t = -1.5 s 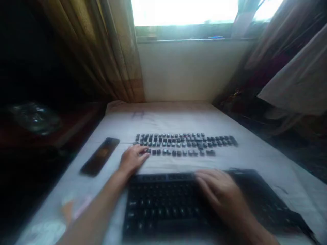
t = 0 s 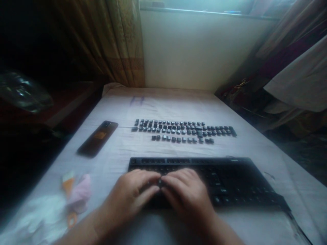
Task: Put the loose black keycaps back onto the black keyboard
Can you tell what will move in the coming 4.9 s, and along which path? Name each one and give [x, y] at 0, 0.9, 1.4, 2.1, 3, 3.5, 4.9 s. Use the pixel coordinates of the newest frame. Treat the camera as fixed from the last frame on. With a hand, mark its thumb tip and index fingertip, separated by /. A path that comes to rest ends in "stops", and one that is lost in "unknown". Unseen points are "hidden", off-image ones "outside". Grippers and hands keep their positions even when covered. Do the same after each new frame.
black keycap: [160, 182] [152, 183] [152, 183] [153, 183] hidden hidden hidden
black keycap: [154, 138] [154, 138] [154, 138] [154, 138] [154, 138] [154, 138] [161, 161]
left hand: [154, 186]/[160, 179] [146, 198]/[154, 188] [146, 196]/[154, 187] [145, 197]/[152, 184] [138, 189]/[147, 179] [135, 182]/[142, 171] [136, 186]/[145, 176]
right hand: [166, 184]/[162, 181] [160, 184]/[155, 184] [159, 181]/[156, 186] [170, 174]/[165, 177] [169, 172]/[165, 176] [167, 148]/[164, 149] [161, 163]/[158, 160]

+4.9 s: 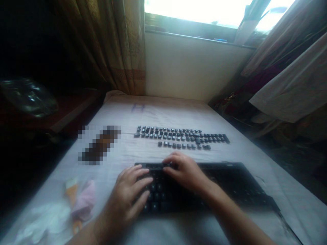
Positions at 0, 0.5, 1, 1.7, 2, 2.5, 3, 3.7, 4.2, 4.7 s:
black keyboard: [198, 186] [198, 186] [198, 186] [198, 186] [198, 186] [198, 186] [200, 187] [190, 180] [190, 179] [182, 182]
black keycap: [165, 165] [168, 186] [167, 186] [167, 185] [167, 185] [166, 186] hidden hidden hidden hidden
left hand: [143, 190]/[151, 180] [152, 204]/[162, 194] [157, 208]/[166, 190] [156, 206]/[166, 190] [156, 207]/[165, 191] [156, 206]/[165, 191] [157, 207]/[166, 190] [147, 198]/[156, 183] [142, 180]/[148, 171] [130, 145]/[131, 150]
right hand: [165, 168]/[162, 165] [171, 189]/[166, 186] [169, 189]/[164, 187] [170, 189]/[164, 185] [170, 183]/[168, 186] [169, 184]/[167, 188] [199, 161]/[195, 162] [225, 156]/[220, 154] [216, 151]/[210, 149] [165, 144]/[163, 140]

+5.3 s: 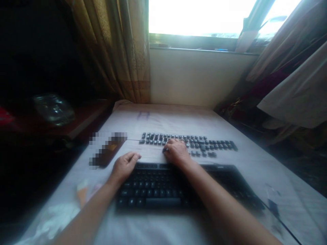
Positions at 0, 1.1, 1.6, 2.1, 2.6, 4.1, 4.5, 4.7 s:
wire keycap puller: [271, 201] [271, 201] [271, 201] [271, 201] [271, 201] [271, 201] [273, 192] [272, 191]
black keycap: [165, 150] [162, 185] [161, 186] [160, 186] [161, 186] hidden hidden hidden
left hand: [139, 154]/[140, 159] [148, 184]/[154, 183] [154, 204]/[161, 190] [154, 203]/[160, 191] [154, 203]/[161, 190] [154, 200]/[160, 187] [153, 200]/[160, 187] [152, 199]/[160, 187]
right hand: [166, 151]/[165, 150] [166, 189]/[161, 185] [165, 189]/[160, 186] [164, 189]/[158, 187] [165, 189]/[160, 187] [268, 182]/[271, 178] [265, 186]/[260, 182] [251, 167]/[249, 168]

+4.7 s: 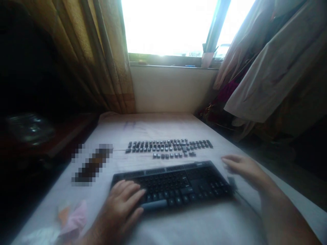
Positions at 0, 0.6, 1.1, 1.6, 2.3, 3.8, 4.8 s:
wire keycap puller: [229, 176] [140, 177] [96, 186] [98, 181] hidden hidden [100, 192]
black keycap: [155, 156] [155, 156] [155, 156] [155, 156] [156, 156] [157, 189] [157, 192]
left hand: [138, 205]/[145, 191] [140, 190]/[144, 182] [90, 197]/[95, 186] [93, 187]/[99, 179] [113, 185]/[115, 178] [121, 193]/[124, 176] [154, 203]/[156, 193]
right hand: [220, 160]/[219, 161] [144, 155]/[146, 155] [179, 148]/[177, 147] [176, 152]/[174, 153] [156, 156]/[155, 155] [160, 192]/[158, 190] [161, 194]/[156, 192]

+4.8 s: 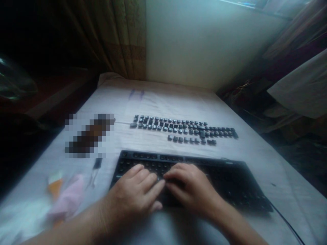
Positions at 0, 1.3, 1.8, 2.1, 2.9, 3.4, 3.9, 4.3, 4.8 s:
black keycap: [170, 137] [170, 137] [170, 137] [170, 137] [170, 137] [169, 138] [177, 174] [173, 180] [172, 179]
left hand: [164, 199]/[166, 184] [163, 195]/[165, 184] [163, 195]/[164, 185] [161, 194]/[163, 184] [161, 194]/[162, 183] [162, 195]/[164, 183] [162, 196]/[165, 185] [169, 205]/[172, 187] [169, 206]/[172, 185]
right hand: [170, 183]/[164, 181] [170, 176]/[169, 181] [169, 178]/[169, 182] [169, 177]/[169, 182] [177, 139]/[174, 138] [171, 138]/[169, 136] [180, 178]/[177, 174] [176, 184]/[172, 181] [175, 182]/[171, 180]

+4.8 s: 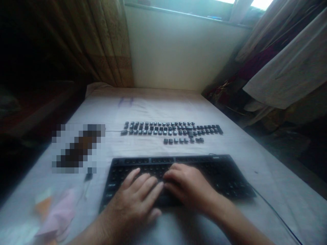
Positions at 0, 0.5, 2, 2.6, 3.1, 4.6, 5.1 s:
black keycap: [166, 141] [166, 141] [166, 141] [166, 141] [166, 141] [172, 180] [171, 180]
left hand: [162, 207]/[164, 187] [162, 207]/[164, 185] [161, 205]/[164, 186] [162, 205]/[162, 187] [162, 207]/[161, 186] [164, 207]/[165, 188] [169, 206]/[171, 186]
right hand: [167, 183]/[164, 182] [169, 181]/[168, 184] [168, 175]/[167, 180] [171, 168]/[172, 174] [171, 143]/[168, 140] [176, 182]/[170, 181] [174, 184]/[171, 184]

